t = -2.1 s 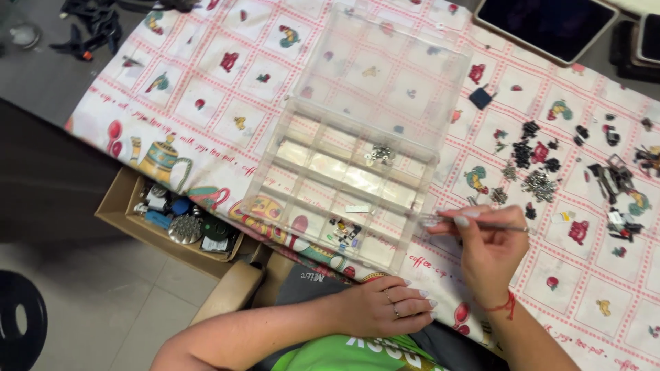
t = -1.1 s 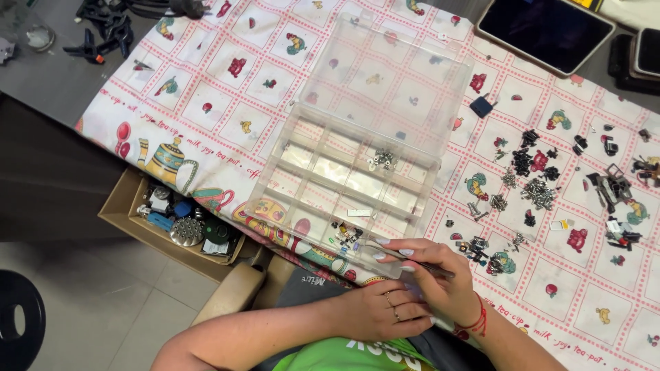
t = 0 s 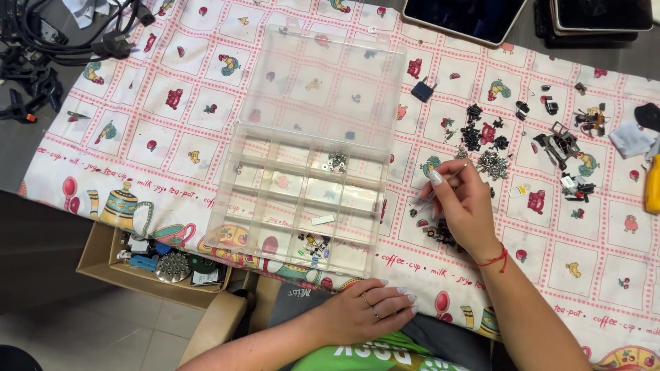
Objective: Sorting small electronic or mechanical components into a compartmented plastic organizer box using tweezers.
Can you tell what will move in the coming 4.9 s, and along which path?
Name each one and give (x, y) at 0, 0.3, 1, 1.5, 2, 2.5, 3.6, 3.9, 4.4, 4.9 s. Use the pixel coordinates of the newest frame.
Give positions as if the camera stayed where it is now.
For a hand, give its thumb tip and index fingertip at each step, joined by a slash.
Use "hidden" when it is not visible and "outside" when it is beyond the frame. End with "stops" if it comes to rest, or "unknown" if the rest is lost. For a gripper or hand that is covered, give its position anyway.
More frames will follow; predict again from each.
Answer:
metal tweezers: (441, 188) (440, 186) (440, 183) (427, 200) (354, 227) (389, 212) (424, 171) (426, 172) (406, 204) (368, 233)
small dark metal component: (414, 212) (414, 212) (411, 209) (375, 217) (321, 244) hidden hidden hidden hidden hidden
right hand: (436, 177)/(437, 178) (433, 178)/(433, 180) (435, 174)/(437, 178) (425, 192)/(434, 194) (347, 226)/(351, 227) (397, 202)/(392, 202) (417, 167)/(421, 168) (418, 169)/(422, 168) (388, 202)/(406, 199) (354, 237)/(353, 224)

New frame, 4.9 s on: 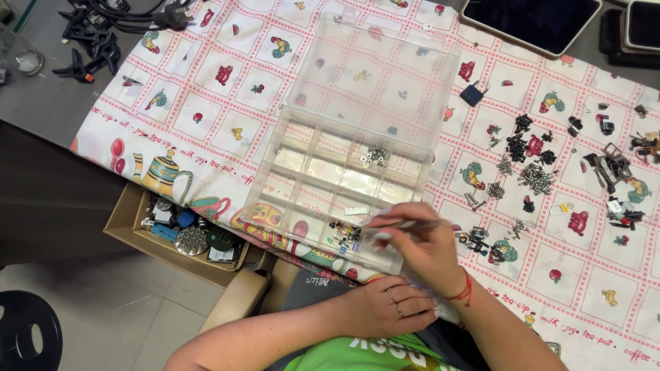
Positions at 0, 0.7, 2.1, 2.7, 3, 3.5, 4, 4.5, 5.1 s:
metal tweezers: (402, 227) (444, 180) (372, 238) (373, 235) (398, 228) (494, 190) (563, 162) (560, 164) (634, 169)
clear plastic compartment organizer box: (354, 139) (354, 139) (354, 139) (354, 139) (354, 139) (357, 142) (354, 138) (375, 138) (384, 137)
left hand: (419, 315)/(432, 317) (419, 318)/(432, 314) (415, 313)/(438, 313) (416, 312)/(437, 311) (431, 321)/(443, 323) (407, 273)/(409, 262) (404, 263)/(390, 267) (416, 280)/(409, 264) (421, 272)/(411, 274)
right hand: (387, 229)/(389, 215) (445, 157)/(449, 171) (367, 243)/(359, 230) (367, 241)/(359, 226) (395, 227)/(386, 220) (503, 183)/(493, 184) (587, 154)/(577, 156) (581, 158)/(573, 160) (657, 169)/(639, 167)

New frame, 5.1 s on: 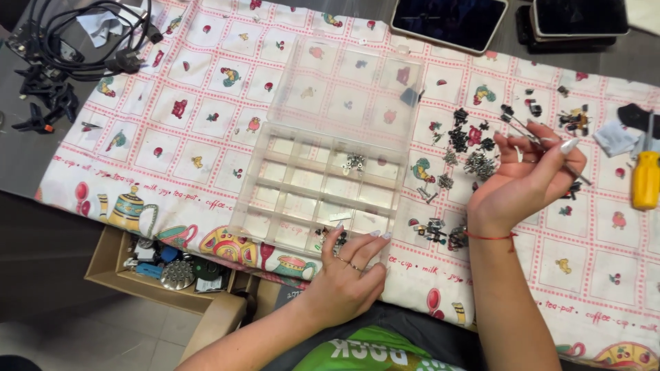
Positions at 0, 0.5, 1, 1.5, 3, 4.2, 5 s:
metal tweezers: (547, 149) (583, 176) (572, 167) (569, 172) (556, 169) (548, 163) (549, 158)
clear plastic compartment organizer box: (334, 150) (341, 149) (347, 148) (348, 144) (351, 144) (357, 103) (366, 88)
left hand: (382, 273)/(373, 277) (398, 267)/(384, 276) (401, 265)/(389, 274) (413, 256)/(394, 264) unknown
right hand: (564, 147)/(551, 147) (589, 168)/(588, 162) (576, 158)/(581, 158) (577, 157)/(580, 160) (559, 151)/(564, 157) (551, 145)/(553, 151) (552, 144)/(555, 151)

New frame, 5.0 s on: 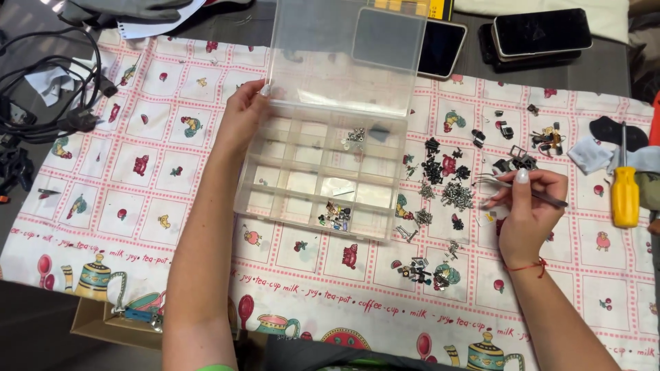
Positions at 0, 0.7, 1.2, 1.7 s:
clear plastic compartment organizer box: (332, 121) (336, 134) stops
right hand: (523, 174)/(527, 181) (518, 174)/(522, 180) (519, 174)/(523, 180) (504, 175)/(517, 178)

